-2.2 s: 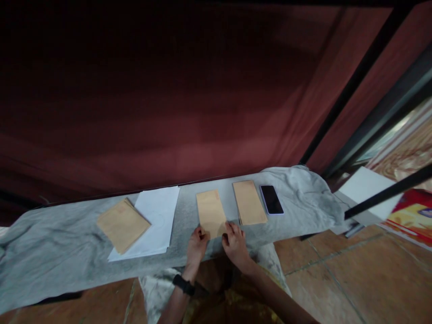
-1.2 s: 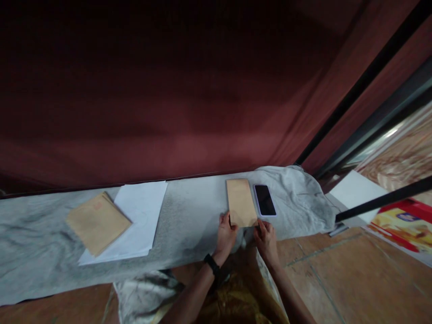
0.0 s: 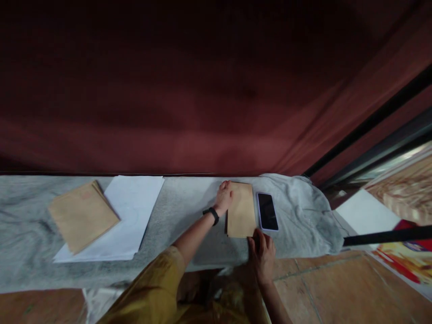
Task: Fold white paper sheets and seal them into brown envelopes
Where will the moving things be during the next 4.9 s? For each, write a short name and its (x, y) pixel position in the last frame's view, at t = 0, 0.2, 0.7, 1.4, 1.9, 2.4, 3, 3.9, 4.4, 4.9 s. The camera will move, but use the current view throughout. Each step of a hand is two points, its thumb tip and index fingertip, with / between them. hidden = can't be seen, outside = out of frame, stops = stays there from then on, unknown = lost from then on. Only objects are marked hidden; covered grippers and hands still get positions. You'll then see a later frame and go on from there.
white paper sheet: (122, 216) (122, 216) (122, 216) (122, 216) (122, 216) (122, 214) (122, 219) (182, 222) stops
left hand: (230, 193)/(232, 183) (234, 188)/(237, 182) (233, 190)/(234, 179) (238, 226)/(234, 207) (239, 245)/(232, 220) (144, 245)/(129, 236) (139, 256)/(147, 241) (191, 254)/(186, 236) (174, 247)/(172, 230) (158, 234)/(156, 222)
right hand: (251, 241)/(256, 230) (250, 240)/(256, 229) (251, 240)/(256, 229) (255, 242)/(256, 230) (253, 244)/(256, 230) (252, 249)/(256, 235) (208, 253)/(203, 243) (209, 233)/(208, 221) (191, 238)/(192, 222) (198, 232)/(201, 217)

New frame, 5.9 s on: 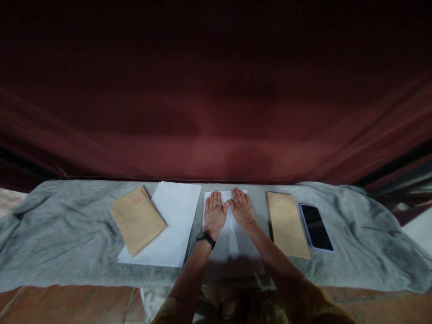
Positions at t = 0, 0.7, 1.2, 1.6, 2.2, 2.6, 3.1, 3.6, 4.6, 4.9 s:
left hand: (226, 203)/(218, 194) (222, 227)/(221, 211) (221, 250)/(213, 232) (213, 258)/(205, 240) (223, 271)/(217, 251) (230, 250)/(230, 231) (224, 226)/(219, 211) (224, 205)/(219, 195) (221, 203)/(213, 194) (228, 218)/(224, 205)
right hand: (232, 202)/(233, 192) (233, 229)/(233, 214) (237, 248)/(243, 230) (248, 255)/(254, 237) (250, 265)/(252, 245) (238, 249)/(236, 233) (237, 226)/(239, 213) (230, 203)/(232, 193) (238, 225)/(241, 211) (242, 226)/(246, 212)

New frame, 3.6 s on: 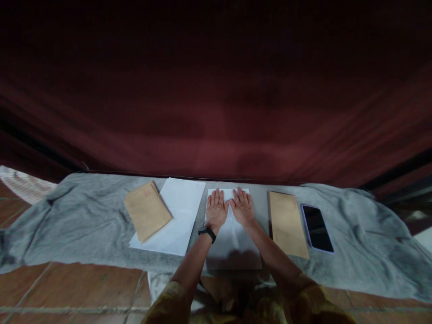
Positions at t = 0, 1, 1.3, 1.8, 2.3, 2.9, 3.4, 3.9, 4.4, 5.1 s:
left hand: (226, 202)/(221, 192) (223, 199)/(216, 191) (229, 214)/(226, 202) (224, 248)/(217, 230) (235, 262)/(234, 241) (235, 270)/(235, 247) (228, 249)/(223, 230) (224, 238)/(220, 222) (218, 232)/(210, 218) (225, 200)/(220, 190)
right hand: (232, 201)/(234, 191) (239, 221)/(242, 208) (243, 222)/(247, 209) (243, 222)/(247, 209) (243, 222)/(248, 209) (237, 245)/(238, 228) (236, 248)/(238, 231) (238, 242)/(240, 226) (241, 234)/(245, 220) (231, 199)/(232, 190)

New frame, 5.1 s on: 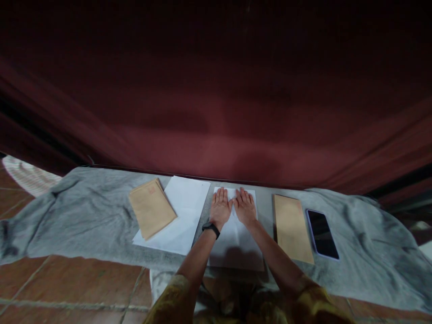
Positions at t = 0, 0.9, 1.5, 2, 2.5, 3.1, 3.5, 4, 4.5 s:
left hand: (229, 201)/(225, 191) (227, 231)/(227, 216) (222, 249)/(213, 232) (220, 266)/(217, 247) (212, 265)/(222, 251) (212, 267)/(218, 262) (211, 244)/(207, 229) (210, 236)/(206, 219) unknown
right hand: (235, 200)/(237, 191) (236, 229)/(237, 215) (246, 245)/(254, 229) (252, 261)/(257, 242) (255, 271)/(256, 250) (269, 266)/(263, 244) (260, 248)/(255, 247) (258, 237)/(256, 236) (260, 240)/(261, 228)

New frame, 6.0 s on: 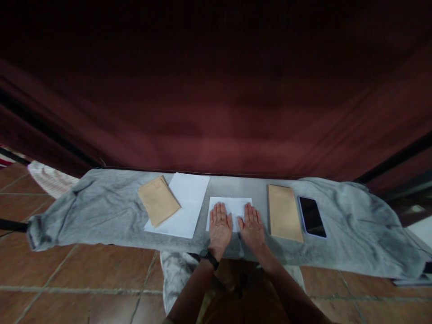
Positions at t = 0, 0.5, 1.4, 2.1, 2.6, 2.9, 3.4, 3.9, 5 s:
left hand: (228, 218)/(223, 205) (227, 211)/(225, 198) (225, 212)/(222, 199) (223, 221)/(215, 208) (223, 220)/(215, 208) (225, 230)/(227, 215) (222, 238)/(215, 222) (246, 221)/(243, 211) (226, 215)/(222, 202)
right hand: (241, 219)/(246, 206) (242, 219)/(245, 206) (236, 210)/(240, 200) (244, 214)/(250, 203) (249, 220)/(253, 207) (230, 233)/(229, 219) (241, 239)/(247, 222) (244, 239)/(248, 222) (233, 211)/(235, 200)

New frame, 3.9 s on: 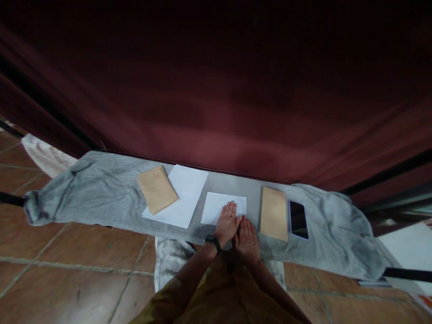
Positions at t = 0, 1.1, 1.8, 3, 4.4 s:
left hand: (239, 218)/(237, 208) (221, 210)/(218, 198) (220, 211)/(215, 199) (223, 232)/(217, 216) (222, 213)/(220, 200)
right hand: (235, 234)/(240, 219) (228, 207)/(231, 197) (236, 212)/(245, 202) (231, 238)/(237, 223) (231, 220)/(232, 209)

